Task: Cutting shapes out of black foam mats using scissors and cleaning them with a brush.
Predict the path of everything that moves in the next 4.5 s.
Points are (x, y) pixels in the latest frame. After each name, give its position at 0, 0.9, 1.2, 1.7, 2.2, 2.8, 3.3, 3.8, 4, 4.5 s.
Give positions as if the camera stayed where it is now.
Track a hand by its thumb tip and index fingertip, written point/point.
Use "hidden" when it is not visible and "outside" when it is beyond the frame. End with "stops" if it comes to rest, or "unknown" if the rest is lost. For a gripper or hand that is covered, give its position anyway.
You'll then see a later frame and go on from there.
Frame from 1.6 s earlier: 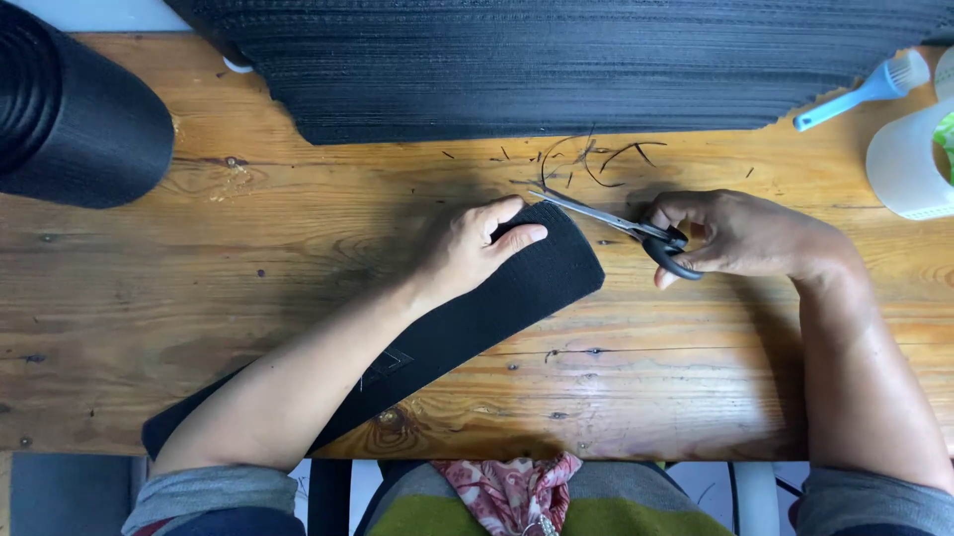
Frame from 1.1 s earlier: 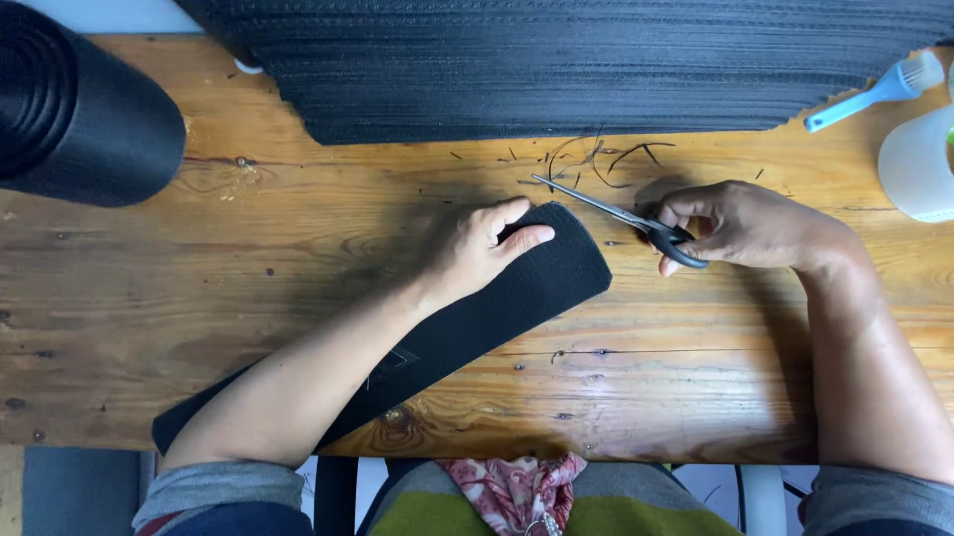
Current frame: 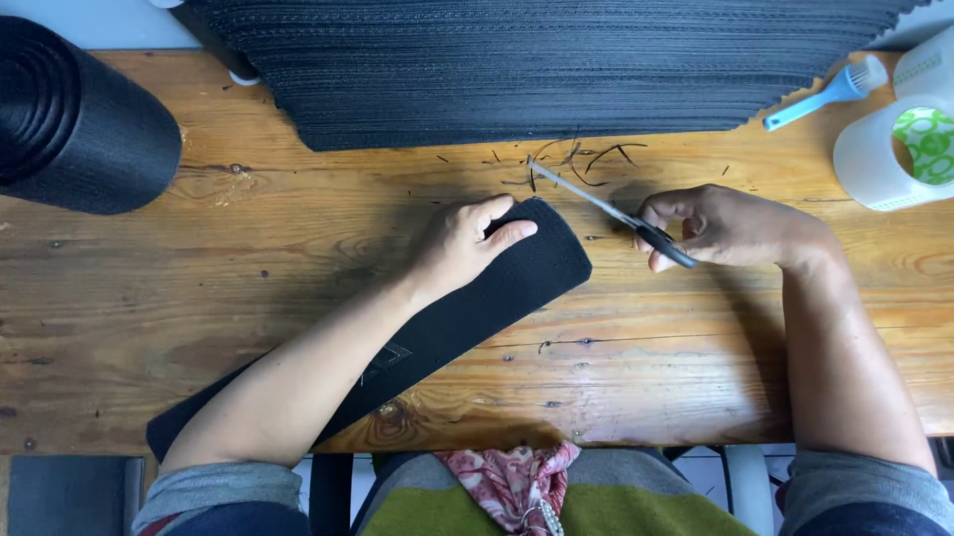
black-handled scissors: (623, 217) (592, 224) (591, 222) stops
left hand: (530, 230)/(516, 203) (534, 231)/(507, 230) (533, 230)/(511, 229) (533, 232)/(519, 206) (534, 228)/(510, 226) (533, 228)/(514, 219) (532, 229)/(520, 212) (532, 225)/(509, 226) stops
right hand: (662, 259)/(653, 261) (624, 285)/(638, 254) (620, 285)/(632, 255) (618, 281)/(634, 255) (617, 284)/(631, 249) (624, 283)/(636, 247) (622, 279)/(635, 248) (617, 281)/(640, 250) stops

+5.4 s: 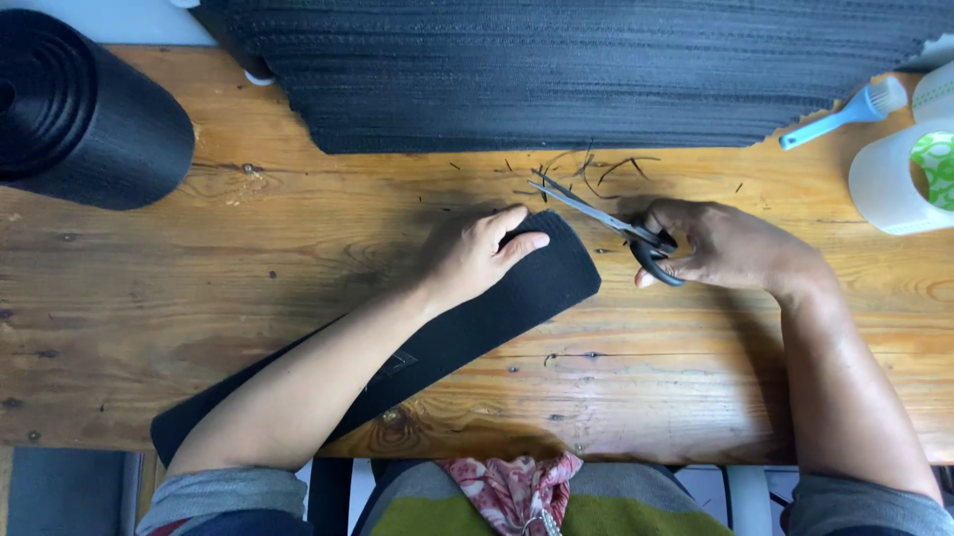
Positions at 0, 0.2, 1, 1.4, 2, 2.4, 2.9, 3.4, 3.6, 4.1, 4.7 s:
black-handled scissors: (614, 223) (611, 206) (602, 217) (607, 238) (603, 235) (598, 235) (593, 230) stops
left hand: (544, 238)/(509, 241) (544, 238)/(514, 236) (541, 234)/(527, 209) (540, 233)/(506, 243) (540, 232)/(508, 242) (539, 232)/(521, 237) (540, 231)/(518, 239) (540, 230)/(516, 238) (538, 231)/(523, 233) (539, 229)/(529, 225) (542, 233)/(519, 241)
right hand: (645, 286)/(653, 261) (618, 265)/(624, 237) (613, 261)/(623, 249) (638, 303)/(643, 268) (633, 298)/(640, 264) (629, 297)/(640, 268) (620, 294)/(629, 254) (617, 296)/(639, 259) (618, 296)/(639, 260) (619, 290)/(635, 250) (629, 281)/(629, 241)

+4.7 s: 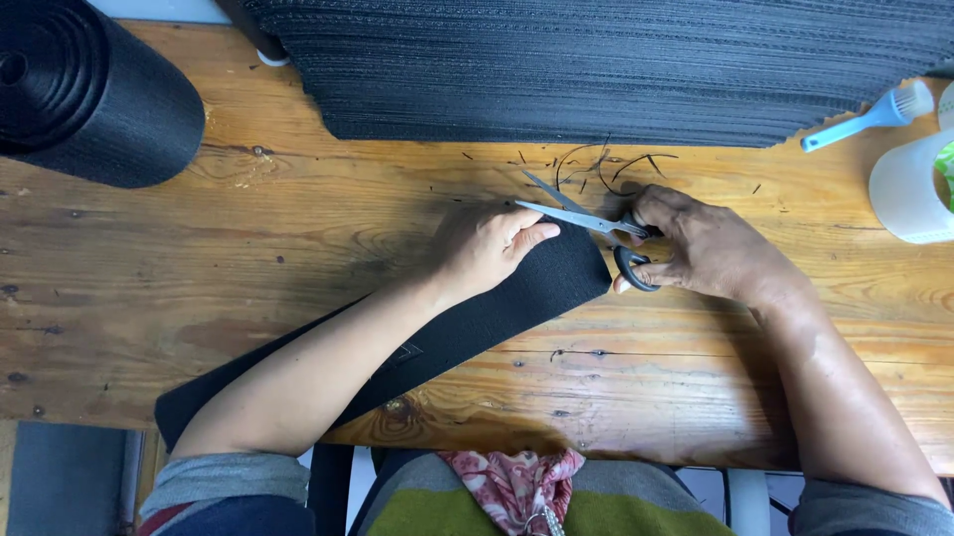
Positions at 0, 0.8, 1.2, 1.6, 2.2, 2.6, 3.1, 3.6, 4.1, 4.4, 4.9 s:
black-handled scissors: (598, 223) (600, 223) (608, 225) (609, 226) (650, 203) (673, 191) (609, 202) (571, 197) (683, 195) (697, 229) (693, 239)
left hand: (554, 228)/(529, 234) (554, 228)/(536, 230) (554, 229)/(535, 234) (554, 229)/(535, 236) (556, 229)/(520, 242) (550, 223)/(503, 239) (550, 219)/(510, 244) (546, 215)/(512, 243) (547, 213)/(496, 232) (547, 211)/(500, 231) (528, 179)/(495, 192)
right hand: (638, 280)/(640, 239) (629, 276)/(646, 237) (640, 281)/(650, 235) (641, 279)/(656, 237) (667, 266)/(684, 242) (712, 231)/(725, 210) (610, 268)/(616, 229) (573, 252)/(575, 207) (705, 239)/(690, 243) (735, 271)/(754, 229) (730, 273)/(741, 271)

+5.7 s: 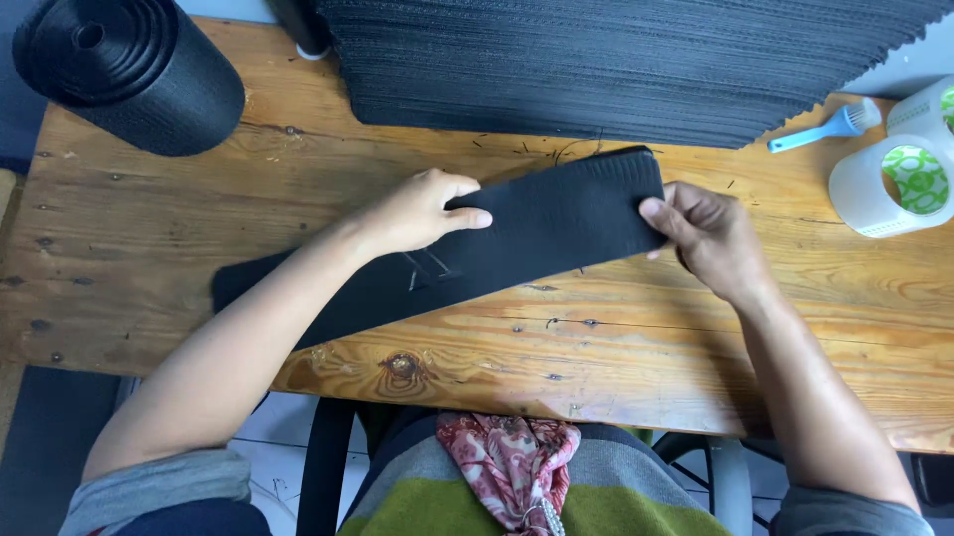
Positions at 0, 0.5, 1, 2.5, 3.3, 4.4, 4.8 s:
long black foam strip with logo: (432, 259) (499, 215) (531, 209) (484, 209) (514, 187) (513, 163) (509, 157)
black-handled scissors: (693, 204) (705, 188) stops
left hand: (492, 220)/(478, 195) (444, 206)/(445, 164) (343, 185)/(320, 168) (283, 175)/(263, 164) (319, 167)/(307, 156) (300, 148)/(295, 135) (304, 156)/(302, 138)
right hand: (649, 205)/(645, 217) (711, 209)/(707, 217) (759, 229)/(745, 217) (675, 248)/(666, 239) (705, 211)/(697, 212) (734, 202)/(729, 197) (723, 186)/(719, 194)

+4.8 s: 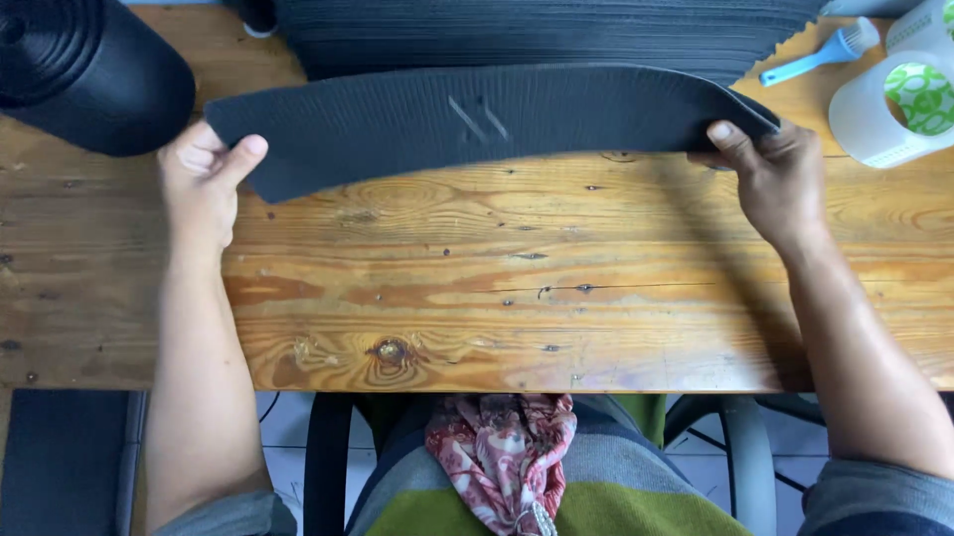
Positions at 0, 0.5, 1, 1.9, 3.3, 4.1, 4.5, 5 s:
long black foam strip with logo: (481, 116) (501, 170) (504, 170) (475, 179) (548, 161) (561, 162) (563, 160) (478, 158)
left hand: (261, 137)/(257, 118) (291, 167)/(291, 144) (287, 168)/(288, 157) (249, 163)/(241, 160) (322, 167)/(304, 166) (332, 176)/(318, 168) (314, 166)/(325, 142) (228, 128)/(226, 123)
right hand: (716, 124)/(712, 134) (706, 181)/(692, 168) (719, 170)/(700, 156) (694, 182)/(705, 199) (762, 149)/(770, 159) (773, 144)/(782, 154) (774, 146)/(781, 149) (700, 168)/(720, 183)

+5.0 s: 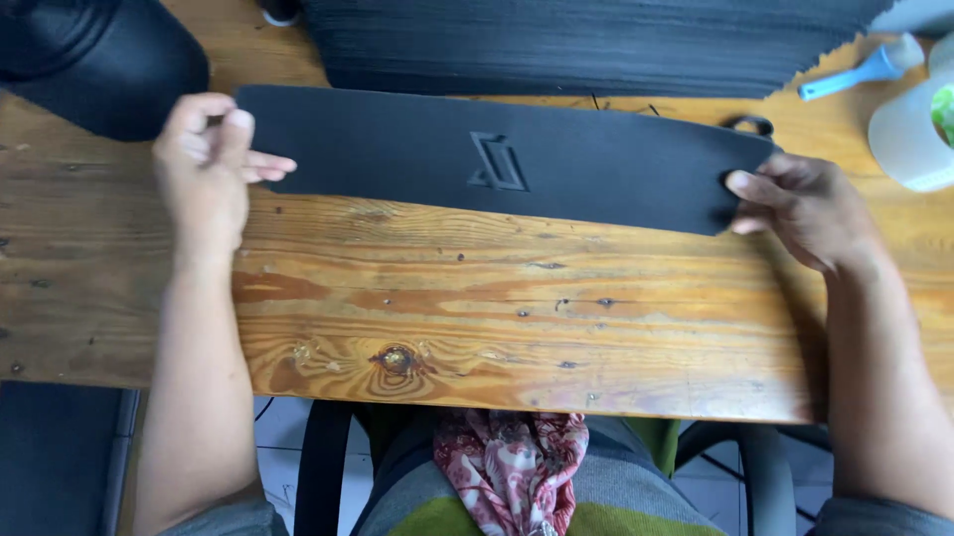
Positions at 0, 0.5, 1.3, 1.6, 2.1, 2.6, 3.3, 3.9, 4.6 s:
long black foam strip with logo: (501, 158) (497, 158) (511, 155) (518, 154) (521, 230) (521, 216) (524, 222) stops
left hand: (240, 114)/(238, 109) (246, 111)/(259, 122) (258, 117)/(269, 140) (256, 119)/(263, 136) (283, 213)/(280, 233) (273, 198)/(274, 213) (300, 216)/(285, 203) (513, 297)/(523, 204) (518, 267)/(511, 222)
right hand: (734, 180)/(754, 197) (726, 179)/(745, 198) (751, 167)/(768, 184) (767, 168)/(767, 161) (745, 218)/(758, 226) (751, 209)/(748, 209) (744, 207)/(752, 208) (747, 208)/(761, 214) (744, 213)/(753, 214)

